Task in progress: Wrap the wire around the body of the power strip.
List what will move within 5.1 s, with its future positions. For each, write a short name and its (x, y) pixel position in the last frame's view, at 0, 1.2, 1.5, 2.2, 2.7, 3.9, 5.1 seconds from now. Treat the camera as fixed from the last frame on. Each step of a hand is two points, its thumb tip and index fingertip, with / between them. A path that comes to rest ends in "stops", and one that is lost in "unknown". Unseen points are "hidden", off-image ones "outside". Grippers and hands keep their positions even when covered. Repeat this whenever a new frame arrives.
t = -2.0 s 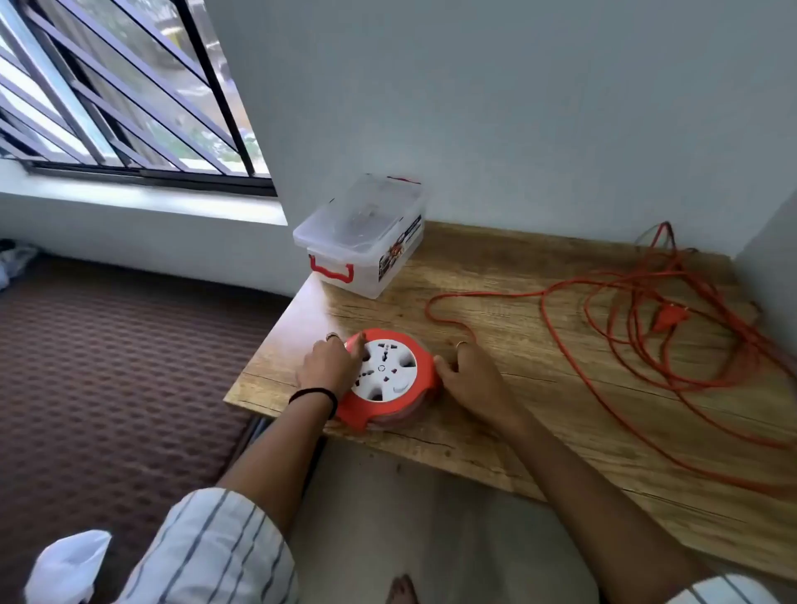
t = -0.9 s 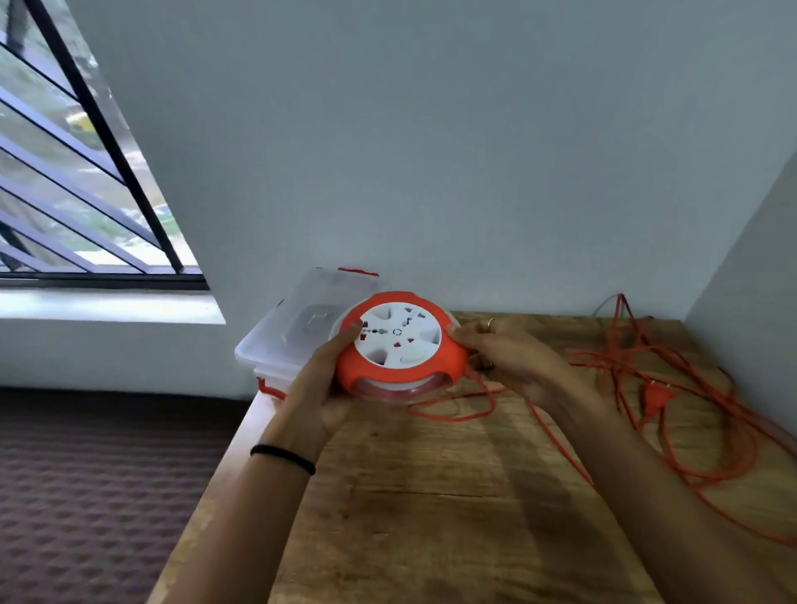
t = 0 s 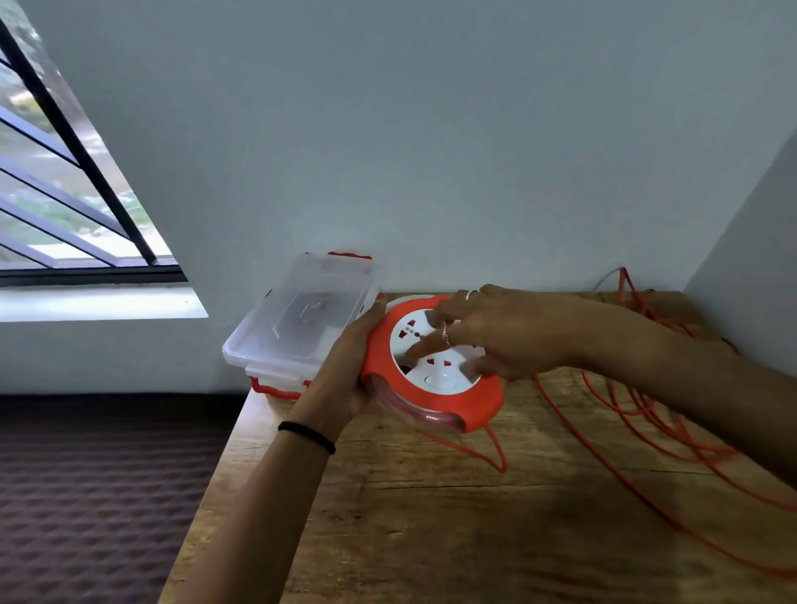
round orange and white power strip reel with cord: (433, 357) (453, 335) (470, 347) (450, 346) (457, 333) (455, 320) (467, 327)
left hand: (387, 298)/(417, 313) (401, 291)/(424, 297) (413, 293)/(435, 303) (386, 314)/(406, 310) (405, 295)/(420, 283) (405, 277)/(420, 273) (416, 285)/(429, 282)
right hand: (458, 371)/(396, 348) (438, 342)/(427, 290) (501, 353)/(440, 327) (441, 361)/(423, 303) (430, 309)/(466, 272) (451, 339)/(430, 273) (467, 343)/(436, 284)

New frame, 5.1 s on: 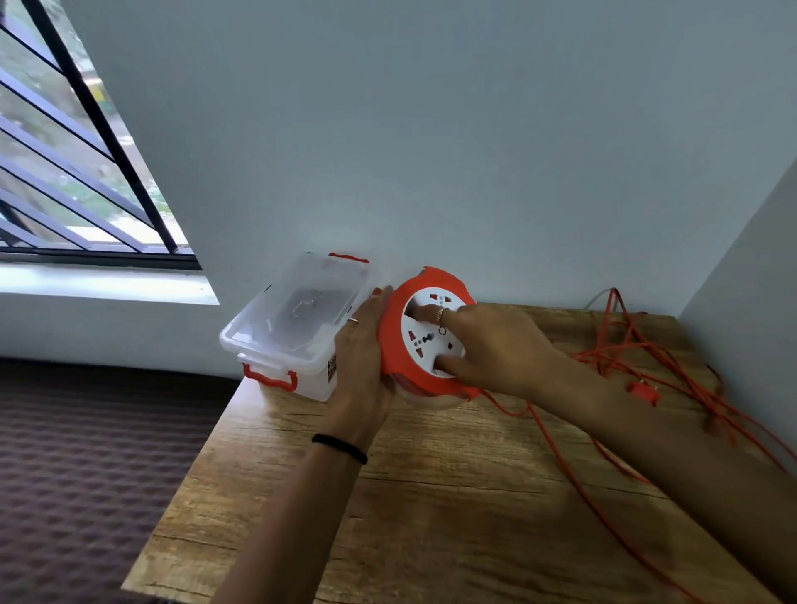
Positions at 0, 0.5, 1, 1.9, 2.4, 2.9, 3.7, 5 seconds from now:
round orange and white power strip reel with cord: (430, 334) (431, 325) (438, 320) (431, 326) (439, 325) (443, 322) (436, 323) (447, 353)
left hand: (385, 292)/(400, 290) (396, 282)/(409, 273) (392, 282)/(408, 284) (383, 286)/(399, 280) (401, 284)/(416, 278) (396, 281)/(412, 278) (391, 281)/(408, 278) (408, 293)/(417, 320)
right hand: (428, 348)/(405, 292) (419, 307)/(434, 311) (427, 335)/(443, 278) (449, 352)/(408, 308) (422, 310)/(452, 288) (505, 352)/(431, 309) (437, 344)/(414, 287) (425, 357)/(424, 295)

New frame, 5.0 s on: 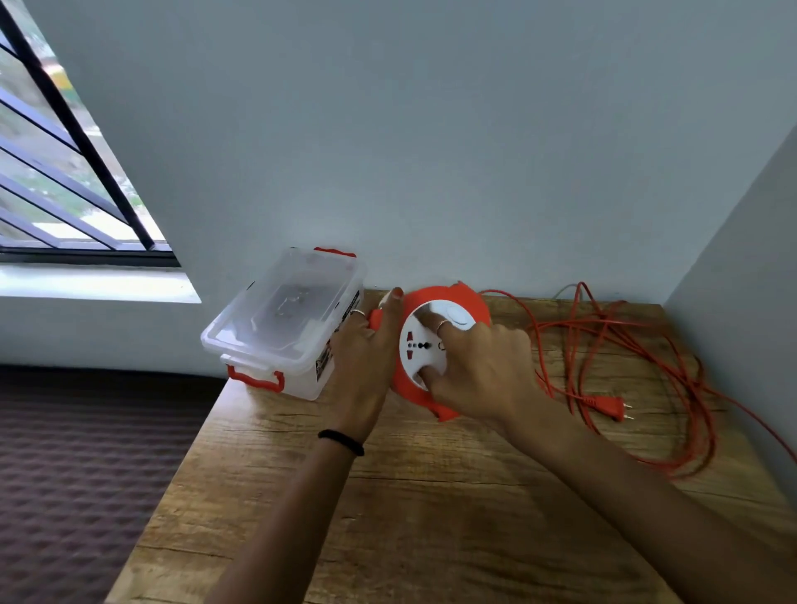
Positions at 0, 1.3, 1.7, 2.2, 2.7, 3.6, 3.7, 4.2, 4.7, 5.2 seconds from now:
round orange and white power strip reel with cord: (438, 350) (456, 348) (458, 343) (466, 349) (469, 365) (470, 361) (466, 363) (461, 371) (447, 376) (445, 379)
left hand: (397, 289)/(407, 316) (412, 285)/(427, 308) (414, 295)/(424, 306) (421, 284)/(436, 313) (434, 289)/(443, 321) (427, 309)/(435, 327) (419, 310)/(430, 332) (420, 305)/(435, 330) (415, 312)/(425, 332) (406, 318)/(410, 336)
right hand: (416, 354)/(414, 290) (457, 385)/(421, 322) (430, 345)/(456, 288) (512, 359)/(450, 339) (489, 378)/(441, 347) (443, 358)/(470, 306) (452, 356)/(465, 314) (505, 380)/(446, 358) (473, 389)/(411, 359) (432, 392)/(416, 326)

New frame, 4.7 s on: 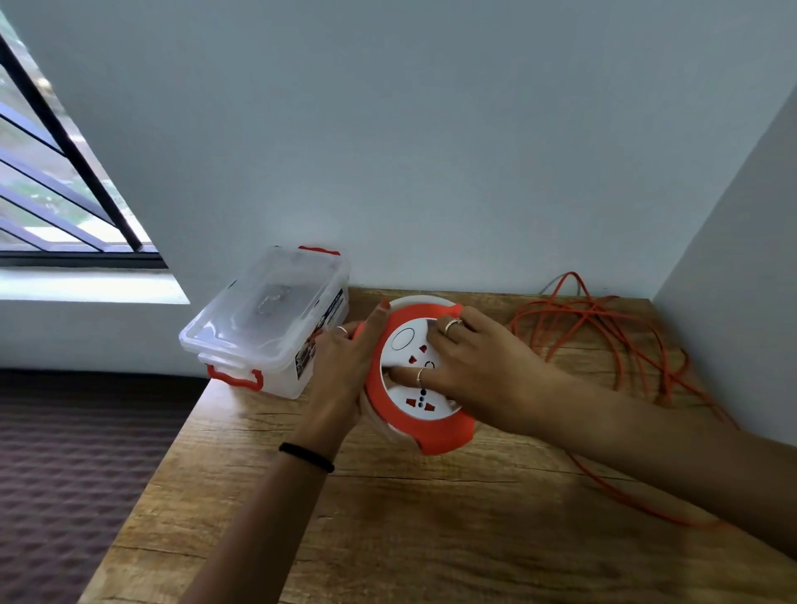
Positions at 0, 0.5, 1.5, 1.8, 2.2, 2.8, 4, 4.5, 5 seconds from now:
round orange and white power strip reel with cord: (418, 372) (415, 375) (472, 488) (472, 496) (464, 473) (451, 473) (458, 478) (466, 467) (465, 480)
left hand: (385, 307)/(396, 327) (375, 313)/(380, 332) (447, 444)/(455, 421) (443, 448)/(452, 428) (424, 422)/(446, 432) (426, 417)/(447, 430) (428, 412)/(453, 425) (425, 413)/(448, 420) (421, 424)/(448, 437)
right hand: (446, 385)/(381, 355) (403, 388)/(387, 322) (487, 546)/(464, 462) (453, 485)/(472, 429) (486, 468)/(484, 422) (481, 502)/(428, 457) (459, 577)/(432, 498) (451, 516)/(476, 519) (431, 481)/(467, 509)

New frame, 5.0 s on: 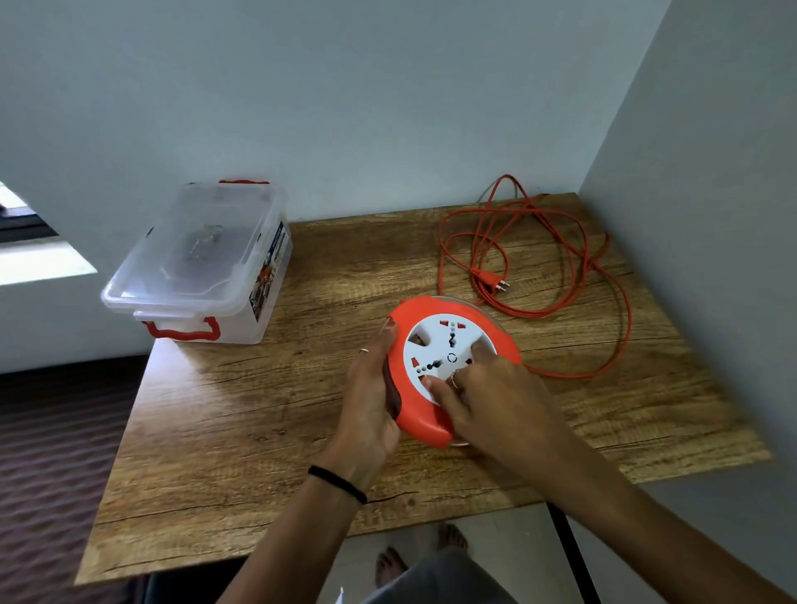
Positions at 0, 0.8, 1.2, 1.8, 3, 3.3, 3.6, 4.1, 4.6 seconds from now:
round orange and white power strip reel with cord: (450, 367) (437, 374) (430, 358) (429, 372) (416, 383) (416, 385) (414, 388) stops
left hand: (399, 329)/(425, 338) (401, 322)/(420, 329) (398, 308)/(416, 317) (400, 324)/(409, 321) (419, 407)/(380, 331) (430, 452)/(367, 348) (434, 444)/(369, 349) (436, 454)/(372, 354) (436, 458)/(373, 350)
right hand: (422, 372)/(456, 392) (449, 356)/(398, 329) (456, 339)/(415, 315) (458, 390)/(460, 370) (401, 402)/(429, 375) (432, 386)/(434, 344) (399, 408)/(372, 356) (407, 404)/(395, 365) (383, 390)/(397, 337)

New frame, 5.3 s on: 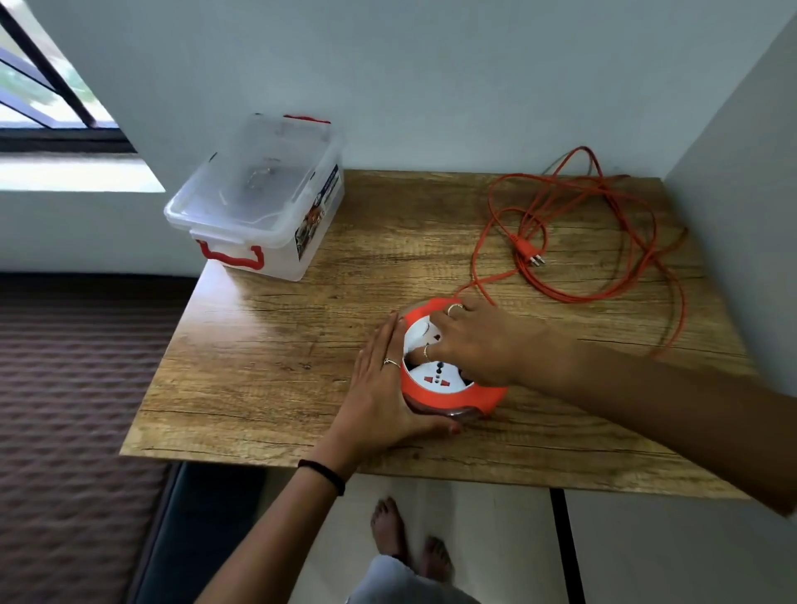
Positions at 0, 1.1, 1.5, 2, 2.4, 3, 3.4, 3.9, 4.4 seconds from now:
round orange and white power strip reel with cord: (450, 356) (462, 373) (445, 371) (443, 370) (444, 369) (450, 363) (466, 381) (484, 379) (510, 391)
left hand: (459, 424)/(400, 314) (509, 442)/(418, 345) (455, 450)/(402, 325) (450, 451)/(409, 322) (454, 441)/(403, 325) (494, 420)/(403, 338) (439, 441)/(459, 318) (474, 456)/(469, 325) (461, 422)/(522, 324)
right hand: (449, 357)/(397, 343) (434, 366)/(446, 344) (474, 367)/(464, 331) (454, 374)/(426, 320) (449, 359)/(430, 326) (442, 364)/(457, 305) (479, 384)/(467, 322) (467, 374)/(495, 318) (543, 418)/(542, 342)

